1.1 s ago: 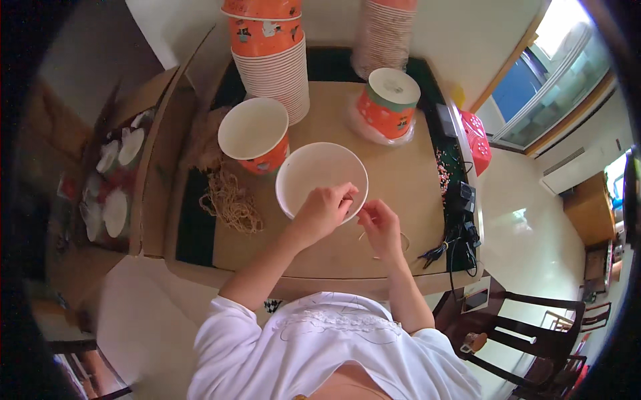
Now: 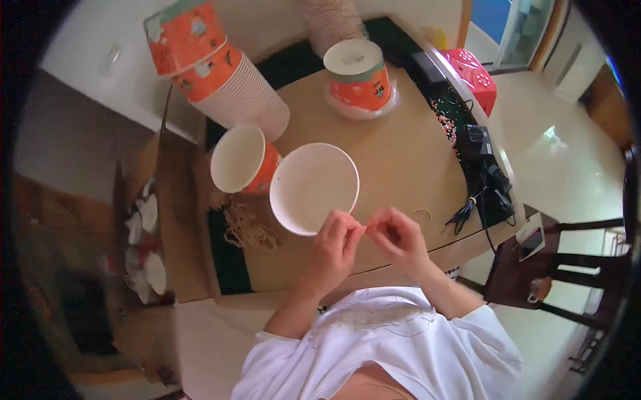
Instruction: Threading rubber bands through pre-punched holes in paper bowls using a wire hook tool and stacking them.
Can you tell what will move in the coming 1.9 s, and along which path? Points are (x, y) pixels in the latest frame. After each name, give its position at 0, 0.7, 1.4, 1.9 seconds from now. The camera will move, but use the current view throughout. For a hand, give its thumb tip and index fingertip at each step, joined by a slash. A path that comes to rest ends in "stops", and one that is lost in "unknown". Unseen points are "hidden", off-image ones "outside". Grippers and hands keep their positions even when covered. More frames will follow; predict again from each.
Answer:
orange paper bowl with white interior: (314, 189) (313, 192) (318, 190) (308, 206)
tan twine string: (421, 215) (417, 216) (417, 215) (339, 236)
left hand: (363, 231)/(357, 231) (339, 204)/(346, 194) (338, 201)/(339, 200) (332, 197)/(334, 200)
right hand: (370, 235)/(372, 231) (358, 206)/(359, 202) (359, 220)/(361, 214) (329, 213)/(323, 202)

